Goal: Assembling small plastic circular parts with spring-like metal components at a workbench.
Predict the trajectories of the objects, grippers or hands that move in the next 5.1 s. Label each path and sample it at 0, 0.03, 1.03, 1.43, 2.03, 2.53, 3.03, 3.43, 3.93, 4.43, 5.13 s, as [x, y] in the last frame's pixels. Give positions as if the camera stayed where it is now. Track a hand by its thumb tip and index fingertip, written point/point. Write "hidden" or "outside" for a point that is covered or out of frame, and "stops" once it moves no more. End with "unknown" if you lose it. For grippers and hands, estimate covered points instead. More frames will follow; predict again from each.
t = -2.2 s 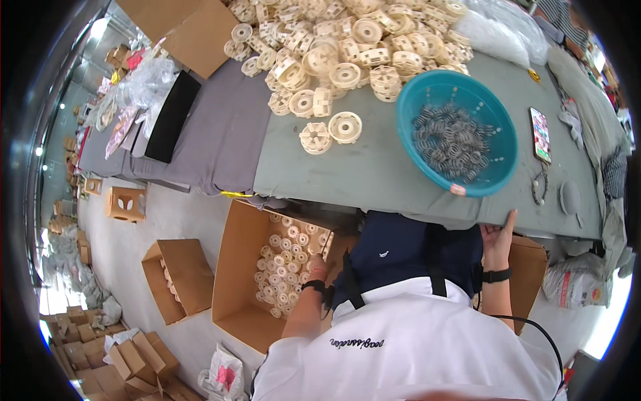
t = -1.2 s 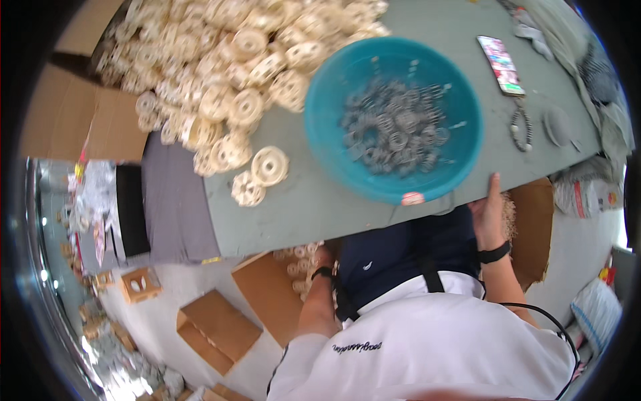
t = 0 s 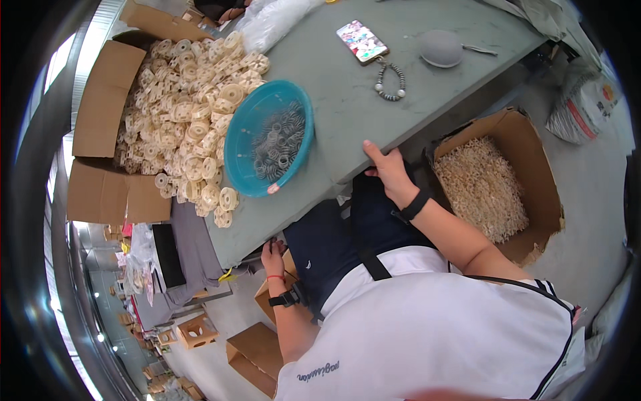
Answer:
cream plastic round housing: [228, 198] [228, 198] [228, 198] [228, 198] [228, 198] [228, 198] [218, 185] [251, 152] [256, 156] [255, 144] [242, 264]
cream plastic spoked insert: hidden hidden hidden hidden hidden hidden [222, 187] [255, 154] [259, 161] [267, 151] [489, 139]
left hand: [273, 242]/[275, 236] [275, 241]/[276, 235] [282, 237]/[280, 233] [290, 251]/[287, 237] [272, 151]/[270, 131] [244, 185]/[228, 171] [211, 196]/[210, 190] [234, 157]/[245, 144] [265, 158]/[260, 149] [249, 156]/[255, 154] [223, 267]/[237, 259]
right hand: [369, 141]/[374, 140] [368, 142]/[374, 140] [375, 138]/[378, 143] [389, 136]/[390, 143] [315, 124]/[319, 125] [309, 130]/[298, 117] [285, 133]/[276, 122] [276, 156]/[262, 135] [271, 156]/[260, 138] [271, 139]/[273, 135] [500, 135]/[501, 128]

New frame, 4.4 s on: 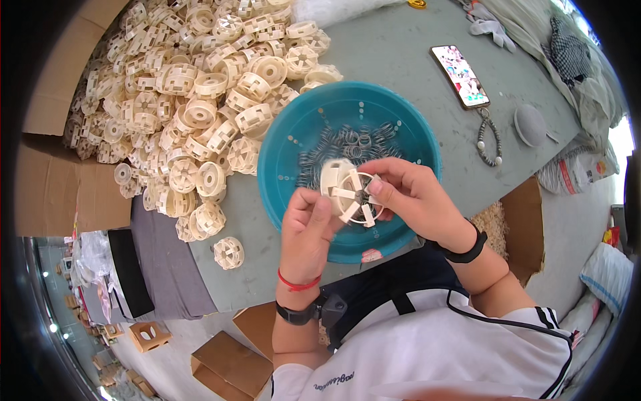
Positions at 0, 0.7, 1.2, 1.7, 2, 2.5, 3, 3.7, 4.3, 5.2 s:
cream plastic round housing: [338, 182] [262, 320] hidden hidden hidden hidden hidden hidden hidden hidden
cream plastic round housing: [228, 253] [228, 253] [228, 253] [254, 257] [337, 204] [331, 200] [338, 200] [339, 190] [322, 179] hidden
cream plastic spoked insert: [360, 198] [526, 206] hidden hidden hidden hidden hidden hidden hidden hidden
cream plastic spoked insert: [227, 253] [227, 253] [227, 253] [249, 260] [337, 207] [336, 208] [343, 208] [348, 197] [370, 174] hidden
left hand: [328, 201]/[330, 194] [236, 325]/[251, 311] [264, 318]/[272, 314] [272, 269]/[227, 243] [372, 243]/[308, 186] [342, 205]/[319, 189] [345, 205]/[318, 186] [310, 200]/[322, 196] [317, 192]/[323, 194] [245, 284]/[235, 281]
right hand: [376, 185]/[366, 174] [537, 208]/[538, 200] [518, 154]/[526, 136] [469, 214]/[470, 188] [361, 224]/[353, 179] [366, 209]/[368, 182] [358, 208]/[368, 186] [369, 192]/[359, 189] [395, 162]/[380, 163] [531, 170]/[545, 163]

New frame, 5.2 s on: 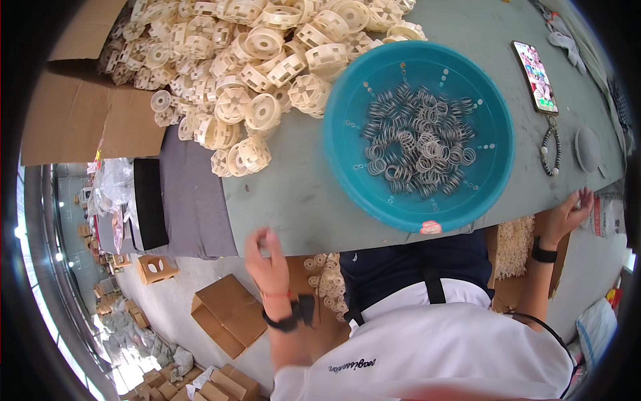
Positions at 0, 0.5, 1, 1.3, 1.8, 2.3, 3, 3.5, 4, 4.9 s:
cream plastic round housing: [252, 154] [337, 176] [414, 172] [421, 155] [407, 140] [423, 172] hidden hidden hidden hidden
cream plastic round housing: [237, 160] [237, 160] [237, 160] [237, 160] [237, 160] [237, 160] [237, 160] [271, 171] [411, 143] [398, 137]
cream plastic spoked insert: hidden [334, 183] [412, 184] [424, 171] [444, 159] [462, 194] hidden hidden hidden hidden
left hand: [275, 234]/[264, 229] [325, 189]/[297, 155] [421, 182]/[394, 153] [424, 173]/[400, 144] [414, 173]/[406, 176] [413, 199]/[413, 192] [285, 243]/[287, 236] [259, 184]/[261, 172] [408, 134]/[403, 114] [417, 125]/[417, 96]
right hand: [577, 191]/[590, 190] [493, 211]/[494, 184] [444, 190]/[444, 157] [444, 192]/[446, 162] [467, 159]/[463, 142] [481, 170]/[480, 153] [572, 201]/[579, 196] [552, 193]/[559, 172] [440, 189]/[458, 140] [531, 257]/[519, 226]

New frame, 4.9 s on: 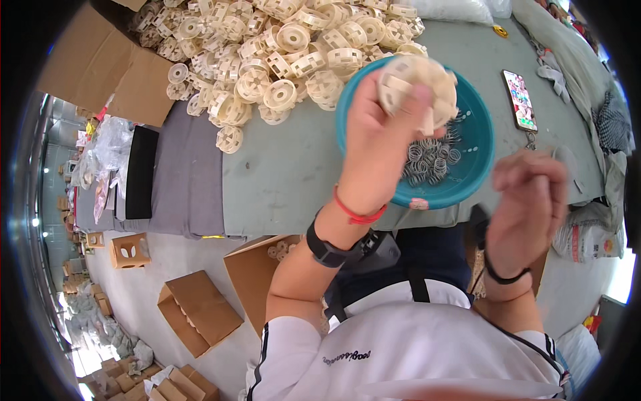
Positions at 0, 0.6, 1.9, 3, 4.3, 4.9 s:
cream plastic round housing: [418, 92] [457, 89] [330, 53] [336, 57] [358, 59] [342, 59]
left hand: [429, 92]/[428, 79] [396, 68]/[443, 53] [273, 63]/[300, 36] [287, 64]/[313, 44] [303, 69]/[327, 40] [323, 55]/[328, 46]
right hand: [519, 188]/[505, 163] [397, 217]/[366, 192] [386, 233]/[374, 215] [381, 227]/[366, 219] [370, 228]/[361, 204] [390, 246]/[394, 210]

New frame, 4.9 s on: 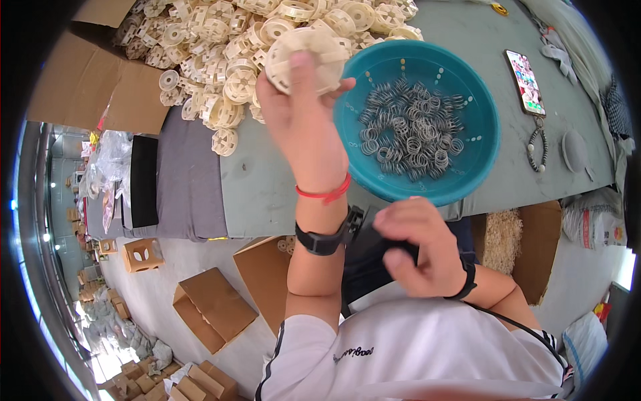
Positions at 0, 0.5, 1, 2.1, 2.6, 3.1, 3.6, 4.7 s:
cream plastic round housing: [304, 63] [390, 61] [381, 51] [447, 96] [452, 111] [440, 97] [431, 69] [430, 111]
left hand: [292, 57]/[300, 45] [413, 67]/[377, 48] [404, 52]/[371, 39] [448, 85]/[455, 81] [449, 137]/[450, 97] [450, 121]/[443, 88] [450, 69]/[432, 51] [392, 94]/[421, 83]
right hand: [382, 251]/[382, 215] [361, 243]/[373, 231] [356, 240]/[358, 216] [377, 268]/[372, 225] [403, 270]/[389, 245] [397, 248]/[385, 230] [375, 252]/[368, 223] [455, 138]/[468, 92]

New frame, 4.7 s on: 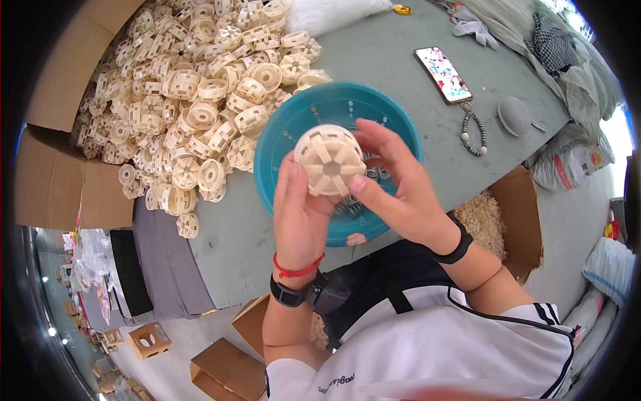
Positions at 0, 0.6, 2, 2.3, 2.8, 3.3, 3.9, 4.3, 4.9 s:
cream plastic round housing: [330, 160] [339, 173] [343, 121] [316, 110] [314, 119] [294, 131] [284, 132] [290, 113] hidden
left hand: [287, 162]/[318, 135] [325, 189]/[312, 161] [413, 315]/[411, 306] [445, 255]/[434, 243] [433, 253]/[421, 240] [416, 228]/[410, 217] [407, 229]/[395, 212] [385, 244]/[390, 241] [411, 209]/[401, 195]
right hand: [358, 177]/[364, 124] [366, 176]/[357, 145] [376, 93]/[349, 95] [356, 86]/[328, 85] [333, 106]/[329, 94] [301, 166]/[284, 140] [295, 145]/[282, 116] [305, 137]/[291, 107] [310, 140]/[296, 110]

